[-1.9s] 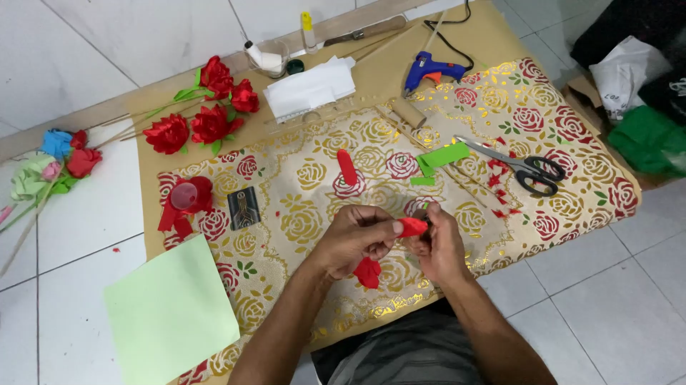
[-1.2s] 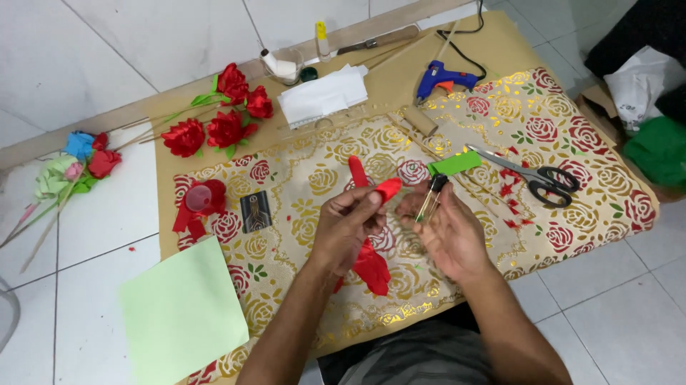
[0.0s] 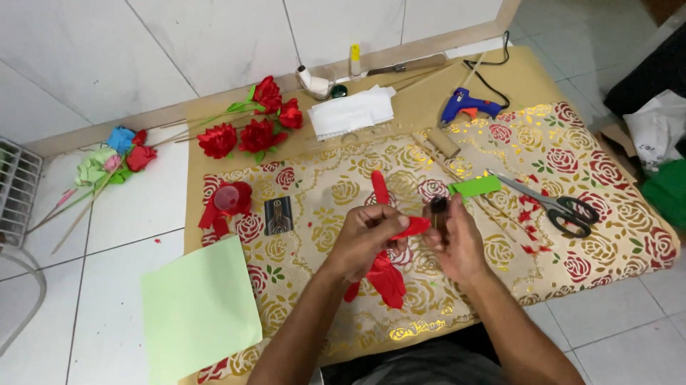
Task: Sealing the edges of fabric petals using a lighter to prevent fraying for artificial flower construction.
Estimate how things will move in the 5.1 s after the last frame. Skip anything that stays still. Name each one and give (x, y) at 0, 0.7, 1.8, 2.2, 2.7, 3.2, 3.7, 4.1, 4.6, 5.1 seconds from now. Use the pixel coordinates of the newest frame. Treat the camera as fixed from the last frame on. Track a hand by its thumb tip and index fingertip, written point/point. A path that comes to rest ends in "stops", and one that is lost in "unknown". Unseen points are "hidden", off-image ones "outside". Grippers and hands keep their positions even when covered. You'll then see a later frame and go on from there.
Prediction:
lighter with black top: (438, 216) (437, 236) (432, 232) (388, 252) (418, 289) (434, 304) (436, 305) (432, 297) (422, 291) (429, 241)
red satin petal: (413, 227) (423, 237) (405, 216) (359, 271) (410, 323) (435, 352) (434, 356) (432, 348) (368, 348) (367, 340)
left hand: (407, 217)/(406, 225) (421, 227)/(416, 235) (402, 210)/(394, 223) (347, 271)/(350, 290) (396, 318)/(391, 341) (420, 346)/(417, 371) (420, 351)/(419, 373) (416, 344)/(418, 365) (357, 340)/(368, 356) (357, 336)/(366, 347)
right hand: (456, 199)/(428, 213) (446, 217)/(426, 238) (453, 209)/(418, 240) (400, 228)/(383, 247) (417, 274)/(406, 291) (436, 283)/(422, 308) (454, 281)/(425, 309) (437, 275)/(421, 300) (440, 267)/(403, 286) (439, 258)/(433, 251)

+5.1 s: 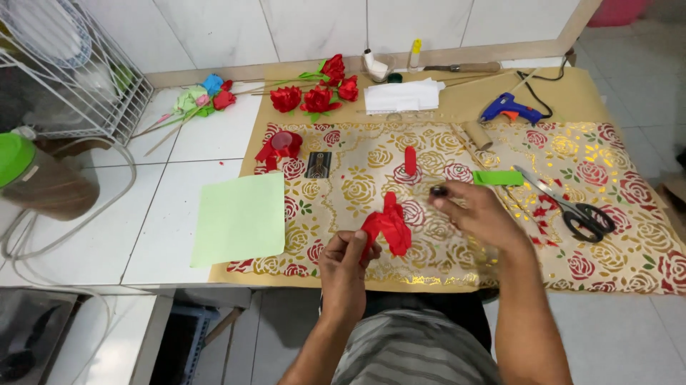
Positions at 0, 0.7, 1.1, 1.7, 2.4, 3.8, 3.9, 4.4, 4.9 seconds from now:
lighter with black top: (439, 195) (425, 223) (423, 247) (416, 251) (418, 247) (422, 251) (424, 250) (463, 223) (442, 241)
red satin petal: (368, 244) (388, 238) (407, 250) (395, 247) (407, 251) (410, 253) (409, 250) (402, 210) (407, 240)
left hand: (360, 238)/(366, 250) (385, 235)/(388, 249) (408, 240)/(405, 257) (393, 237)/(392, 252) (408, 242)/(405, 259) (414, 242)/(411, 257) (411, 242)/(410, 251) (400, 211)/(394, 208) (420, 251)/(397, 190)
right hand: (444, 209)/(442, 205) (434, 212)/(412, 222) (422, 223)/(407, 244) (419, 233)/(406, 251) (419, 229)/(402, 249) (422, 232)/(405, 251) (430, 229)/(410, 248) (452, 218)/(442, 222) (420, 248)/(419, 233)

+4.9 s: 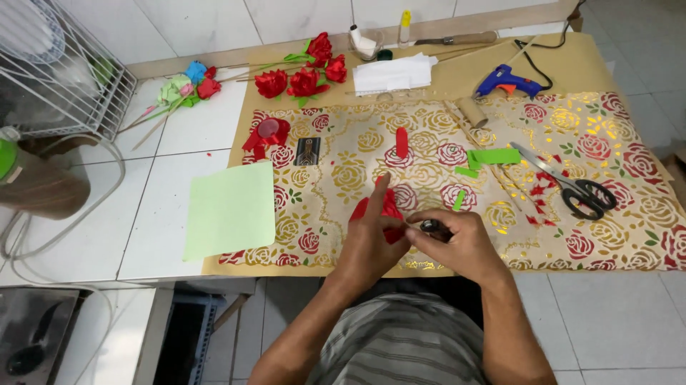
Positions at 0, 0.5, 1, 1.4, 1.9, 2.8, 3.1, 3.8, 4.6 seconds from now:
lighter with black top: (432, 227) (419, 223) (417, 229) (436, 214) (439, 227) (436, 235) (434, 239) stops
red satin petal: (397, 228) (393, 227) (386, 232) (399, 205) (400, 216) (422, 250) (417, 247) (420, 251) (418, 252)
left hand: (409, 238)/(384, 176) (405, 241)/(372, 175) (397, 238)/(363, 172) (399, 214)/(390, 199) (396, 220)/(386, 200) (419, 253)/(392, 203) (412, 248)/(385, 202) (415, 254)/(390, 208) (415, 255)/(388, 207)
right hand: (410, 234)/(408, 220) (406, 233)/(402, 225) (403, 239)/(400, 234) (411, 218)/(415, 217) (461, 204)/(425, 220) (440, 220)/(421, 239) (440, 222)/(424, 243) (439, 221)/(415, 240) (434, 223)/(412, 243)

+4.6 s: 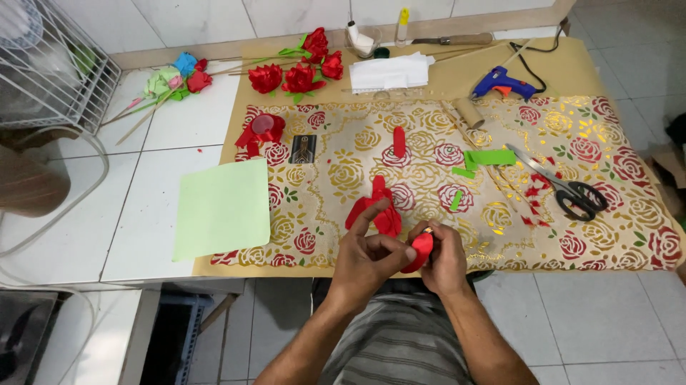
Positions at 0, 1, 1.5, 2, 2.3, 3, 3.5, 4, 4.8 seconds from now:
lighter with black top: (431, 235) (429, 234) (452, 200) (465, 199) stops
red satin petal: (419, 250) (415, 246) (402, 224) (412, 224) (415, 229) (402, 218) (410, 217) (408, 218) (374, 149)
left hand: (417, 253)/(388, 204) (412, 249)/(383, 202) (399, 226)/(369, 189) (415, 241)/(379, 190) (412, 235)/(399, 208) (405, 232)/(368, 195) (401, 231)/(387, 208) (400, 231)/(383, 210) (371, 152)/(357, 131)
right hand: (433, 220)/(410, 240) (434, 221)/(411, 239) (450, 202)/(465, 193) (415, 219)/(431, 194) (425, 217)/(449, 202) (433, 222)/(431, 216) (406, 218)/(409, 231) (409, 218)/(412, 232) (405, 129)/(404, 124)

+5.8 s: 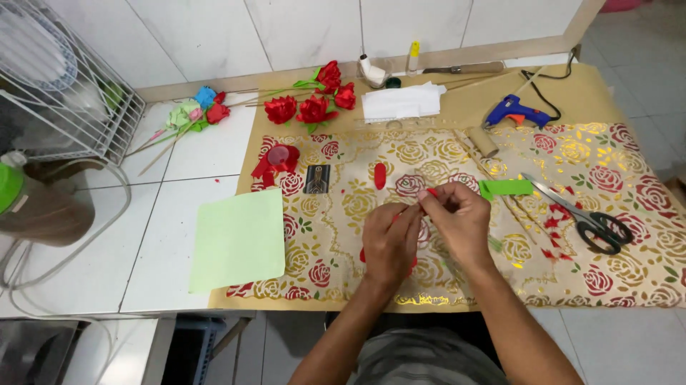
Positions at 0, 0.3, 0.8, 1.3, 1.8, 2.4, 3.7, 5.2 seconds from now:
red satin petal: (428, 197) (432, 210) (423, 232) (425, 240) (413, 230) (396, 222) (396, 177) (396, 177)
red satin petal: (363, 255) (363, 255) (363, 255) hidden hidden hidden (367, 237) (397, 313)
left hand: (422, 215)/(419, 204) (422, 225)/(421, 214) (426, 249)/(424, 243) (415, 249)/(417, 255) (405, 245)/(405, 244) (395, 241)/(392, 235) (374, 244)/(366, 231) (390, 294)/(385, 297)
right hand: (424, 194)/(432, 197) (428, 202)/(434, 207) (420, 228)/(421, 234) (425, 234)/(431, 246) (423, 233)/(421, 238) (396, 222)/(397, 222) (393, 225)/(389, 215) (421, 306)/(409, 317)

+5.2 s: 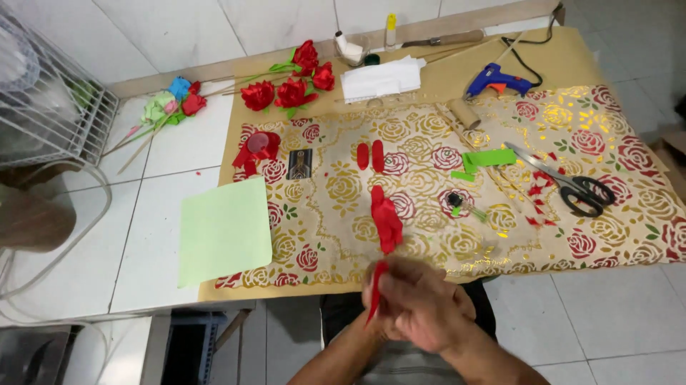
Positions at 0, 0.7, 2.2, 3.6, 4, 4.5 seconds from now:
lighter with black top: (465, 206) (465, 206) (456, 213) (439, 241) (442, 242) (445, 241)
red satin petal: (376, 289) (425, 252) (429, 220) (416, 230) (421, 235) (425, 241)
left hand: (374, 271)/(370, 275) (411, 236)/(438, 245) (431, 228)/(429, 234) (418, 234)/(412, 248) (422, 241)/(415, 253) (427, 248)/(420, 258)
right hand: (402, 281)/(392, 292) (433, 254)/(428, 257) (465, 215)/(445, 212) (446, 217)/(429, 249) (448, 216)/(430, 244) (448, 219)/(431, 241)

